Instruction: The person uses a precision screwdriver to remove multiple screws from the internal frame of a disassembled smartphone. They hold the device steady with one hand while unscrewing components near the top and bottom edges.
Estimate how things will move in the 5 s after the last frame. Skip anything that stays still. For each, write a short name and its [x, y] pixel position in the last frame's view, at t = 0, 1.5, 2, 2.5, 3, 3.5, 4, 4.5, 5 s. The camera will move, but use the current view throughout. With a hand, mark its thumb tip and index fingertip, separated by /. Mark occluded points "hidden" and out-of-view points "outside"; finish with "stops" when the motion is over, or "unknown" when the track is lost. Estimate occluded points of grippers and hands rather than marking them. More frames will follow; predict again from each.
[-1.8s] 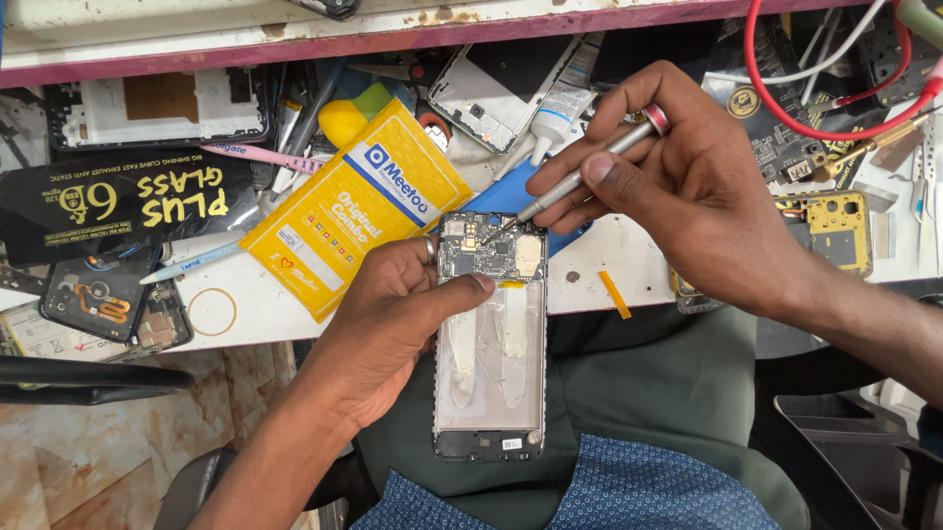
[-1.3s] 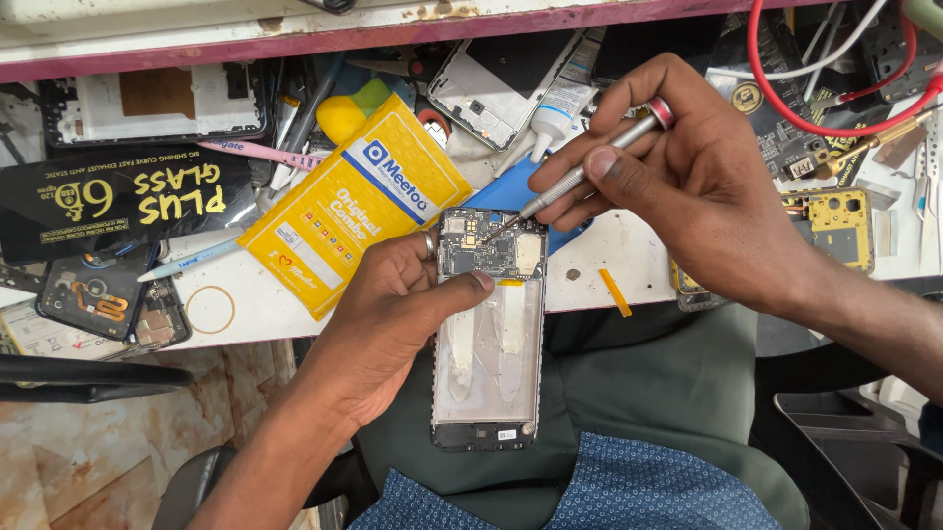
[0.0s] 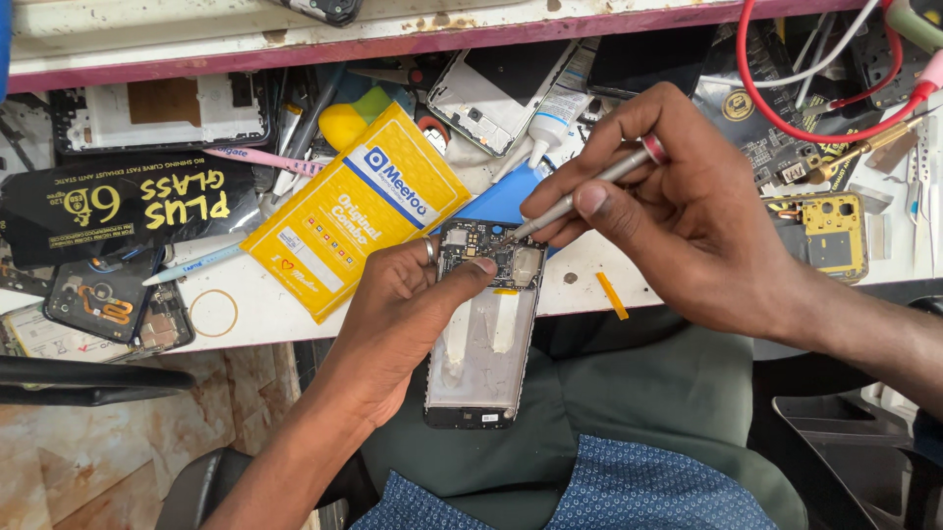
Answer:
disassembled smartphone frame with circuit board: [485, 322] [508, 343] [507, 335] [505, 344] [455, 307] [434, 297] [433, 301] [461, 310] [476, 321]
silver precision screwdriver with red cap: [586, 193] hidden [584, 217] [587, 239] [658, 123] [583, 195] [566, 207] [596, 174] [572, 191]
left hand: [489, 265]/[496, 258] [511, 277]/[521, 276] [510, 275]/[523, 267] [509, 281]/[517, 276] [448, 245]/[447, 210] [429, 236]/[429, 207] [427, 238]/[424, 211] [433, 231]/[444, 233] [450, 237]/[463, 229]
right hand: [590, 191]/[597, 162] [558, 287]/[557, 224] [574, 262]/[570, 181] [544, 270]/[577, 207] [616, 130]/[671, 81] [558, 223]/[557, 195] [547, 234]/[543, 207] [601, 164]/[613, 135] [579, 179]/[586, 158]

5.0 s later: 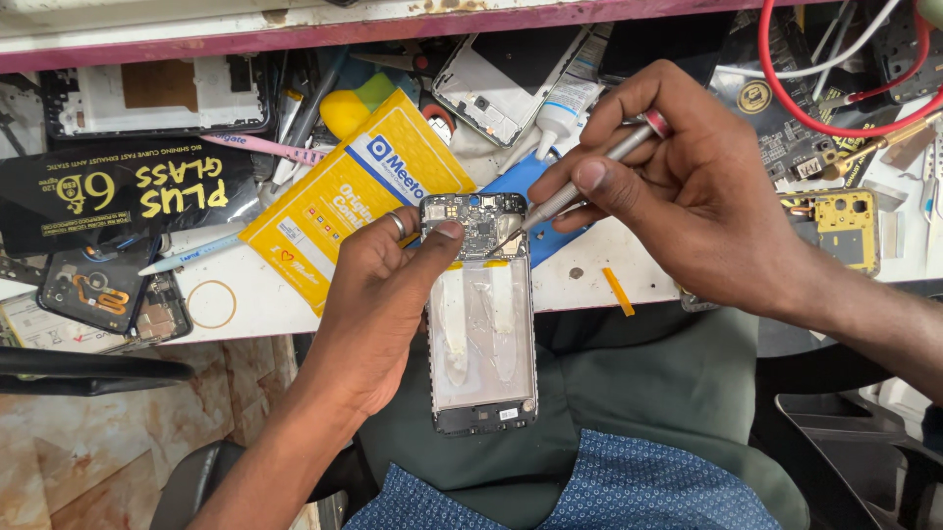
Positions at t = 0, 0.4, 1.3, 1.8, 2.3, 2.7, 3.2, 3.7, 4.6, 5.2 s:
disassembled smartphone frame with circuit board: [480, 312] [482, 313] [497, 323] [506, 320] [514, 315] [501, 313] [496, 306] [494, 300] [496, 302] [487, 302]
silver precision screwdriver with red cap: [582, 180] [581, 183] [584, 228] [608, 221] [611, 222] [613, 223] [696, 109] [665, 165] [662, 175] [663, 177]
left hand: [455, 226]/[469, 219] [455, 226]/[467, 216] [473, 243]/[485, 225] [475, 238]/[481, 229] [485, 241]/[494, 226] [474, 239]/[486, 218] [469, 238]/[479, 218] [470, 234]/[479, 218] [503, 272]/[482, 217] [492, 261]/[475, 211]
right hand: [590, 167]/[598, 146] [586, 173]/[592, 148] [572, 277]/[586, 225] [547, 267]/[576, 193] [558, 284]/[565, 215] [576, 253]/[564, 222] [666, 112]/[738, 61] [627, 175]/[679, 113] [624, 183]/[650, 145] [618, 188]/[623, 170]

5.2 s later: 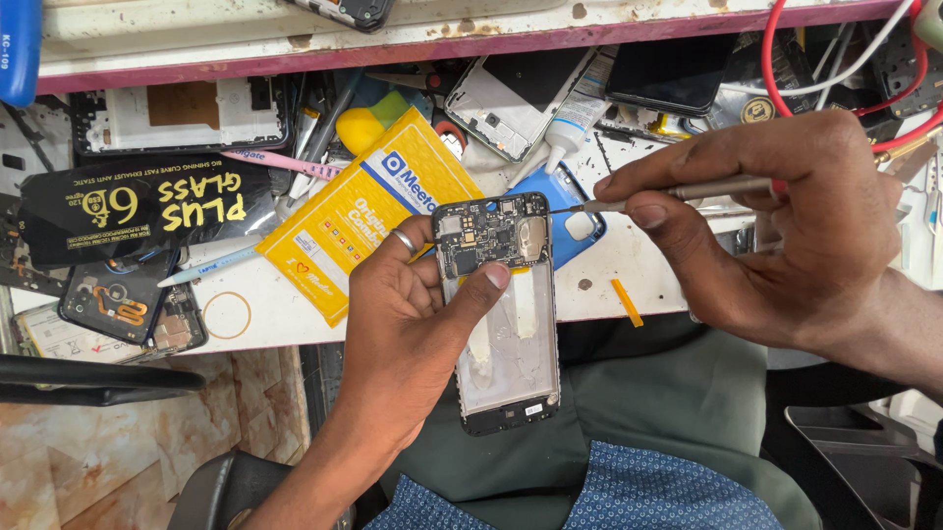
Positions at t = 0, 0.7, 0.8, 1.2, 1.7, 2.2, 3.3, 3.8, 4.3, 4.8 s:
disassembled smartphone frame with circuit board: [498, 314] [506, 316] [508, 317] [515, 325] [509, 318] [511, 318] [497, 305] [500, 309] [495, 306] [465, 274]
silver precision screwdriver with red cap: [670, 194] [661, 195] [640, 192] [669, 190] [611, 203] [653, 194] [666, 184] [664, 184] [661, 185] [612, 275]
left hand: [503, 274]/[486, 225] [507, 276]/[484, 228] [509, 275]/[485, 227] [515, 279]/[493, 236] [512, 276]/[488, 230] [514, 277]/[489, 234] [498, 260]/[476, 216] [500, 265]/[481, 221] [494, 260]/[474, 217] [447, 227]/[428, 183]
right hand: [626, 204]/[631, 187] [602, 222]/[674, 167] [617, 218]/[670, 182] [618, 227]/[630, 177] [622, 247]/[646, 180] [650, 218]/[649, 167] [665, 201]/[698, 145] [661, 203]/[694, 148] [661, 199]/[695, 143] [625, 290]/[615, 239]

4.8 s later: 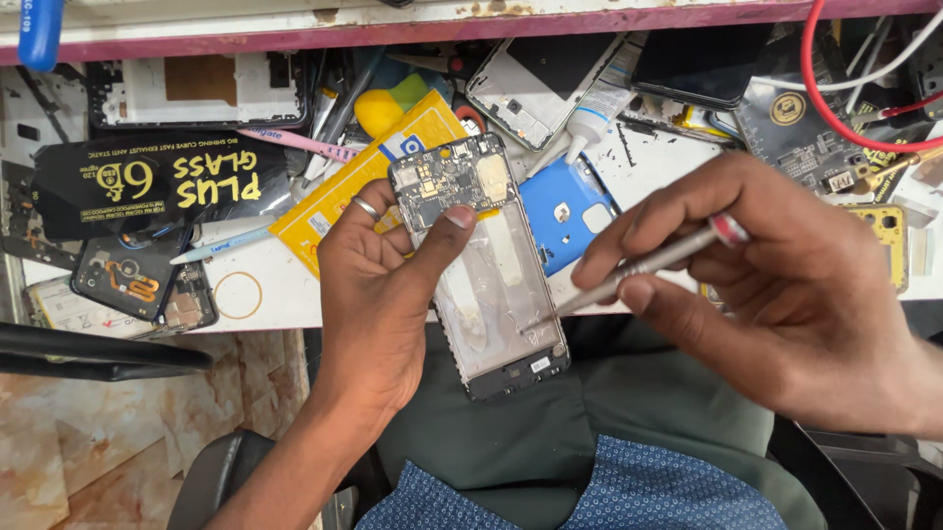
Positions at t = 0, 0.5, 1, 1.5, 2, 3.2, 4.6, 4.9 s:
disassembled smartphone frame with circuit board: [480, 265] [474, 261] [473, 261] [460, 257] [477, 220] [507, 189] [510, 191] [504, 203]
silver precision screwdriver with red cap: [637, 271] [617, 301] [613, 298] [548, 351] [645, 271] [700, 250] [672, 210] [698, 222]
left hand: [464, 215]/[446, 170] [454, 209]/[432, 168] [453, 211]/[429, 167] [432, 205]/[449, 193] [455, 211]/[486, 207] [526, 315]/[500, 181] [525, 301]/[505, 189] [521, 301]/[501, 188]
right hand: [648, 287]/[642, 234] [629, 320]/[609, 286] [628, 321]/[606, 285] [588, 392]/[590, 347] [617, 278]/[645, 235] [685, 244]/[741, 189] [684, 192]/[695, 149] [694, 206]/[730, 144]

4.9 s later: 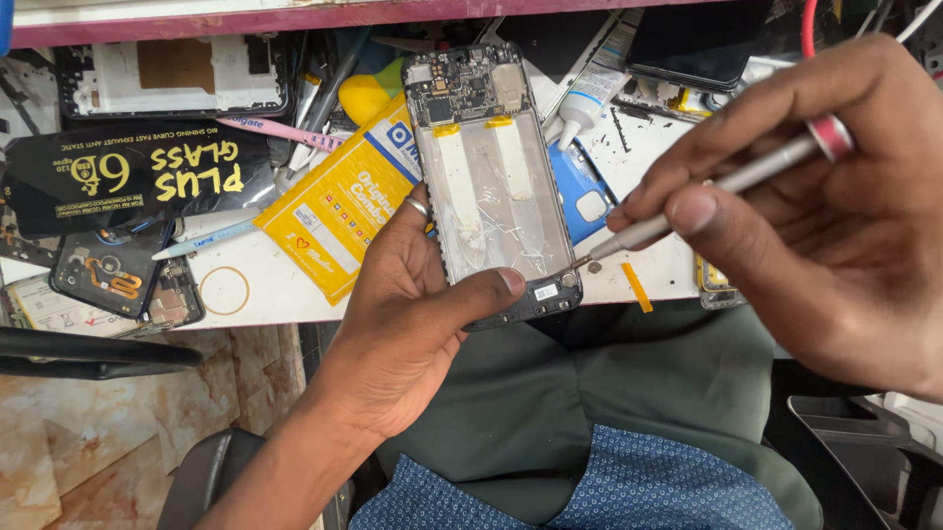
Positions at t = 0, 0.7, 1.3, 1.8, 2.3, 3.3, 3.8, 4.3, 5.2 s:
disassembled smartphone frame with circuit board: [492, 187] [491, 194] [493, 202] [505, 212] [444, 172] [442, 226] [484, 269] [488, 271] [483, 260]
silver precision screwdriver with red cap: [697, 202] [659, 259] hidden hidden [670, 207] [614, 198] [699, 116] stops
left hand: [512, 289]/[490, 171] [522, 297]/[498, 182] [522, 300]/[499, 193] [529, 311]/[509, 202] [475, 282]/[451, 170] [459, 227]/[462, 194] [508, 252]/[511, 237] [515, 257]/[513, 240] [509, 254]/[507, 235]
right hand: [692, 184]/[731, 116] [648, 278]/[678, 222] [628, 344]/[617, 292] [612, 369]/[584, 278] [621, 236]/[663, 188] [612, 206]/[627, 165] [693, 123]/[748, 68] [681, 121]/[740, 60] [697, 101]/[747, 45]

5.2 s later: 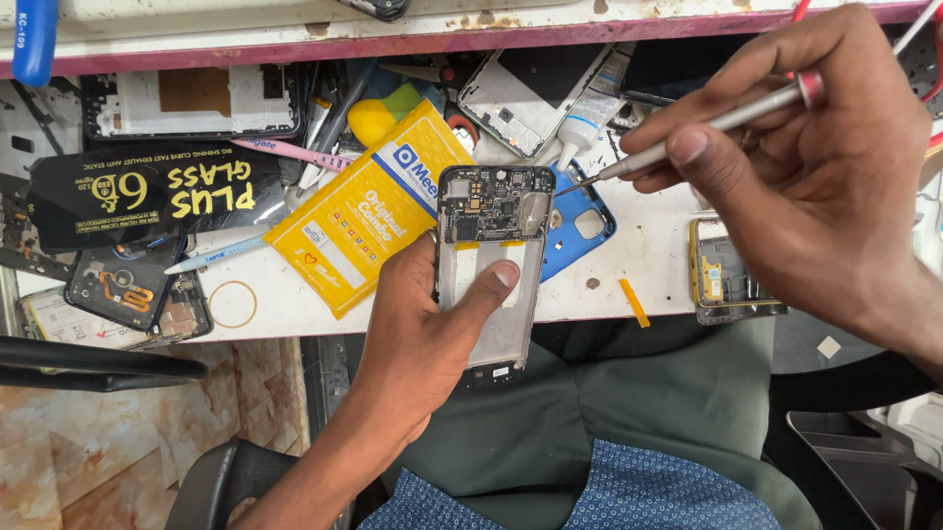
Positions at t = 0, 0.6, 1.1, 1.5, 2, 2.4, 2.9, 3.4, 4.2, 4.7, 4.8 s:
disassembled smartphone frame with circuit board: [489, 277] [489, 279] [488, 280] [490, 282] [488, 284] [486, 284] [486, 287] [491, 288] [510, 307] [519, 313] [511, 309]
silver precision screwdriver with red cap: [687, 140] [687, 130] [685, 132] [683, 134] [676, 138] [677, 136] [676, 138] [675, 140] [665, 200] [685, 168] [670, 184]
left hand: [514, 271]/[511, 253] [512, 272]/[509, 251] [512, 273]/[510, 249] [513, 275]/[513, 251] [513, 278]/[515, 254] [511, 276]/[513, 251] [513, 274]/[513, 252] [514, 275]/[516, 256] [538, 292]/[538, 256] [545, 299]/[542, 268] [542, 297]/[539, 268]
right hand: [686, 131]/[730, 83] [692, 118]/[727, 73] [687, 122]/[732, 82] [682, 128]/[722, 79] [679, 134]/[712, 86] [680, 129]/[716, 84] [679, 129]/[716, 82] [672, 135]/[714, 87] [629, 224]/[664, 154] [644, 218]/[691, 131] [639, 226]/[674, 152]

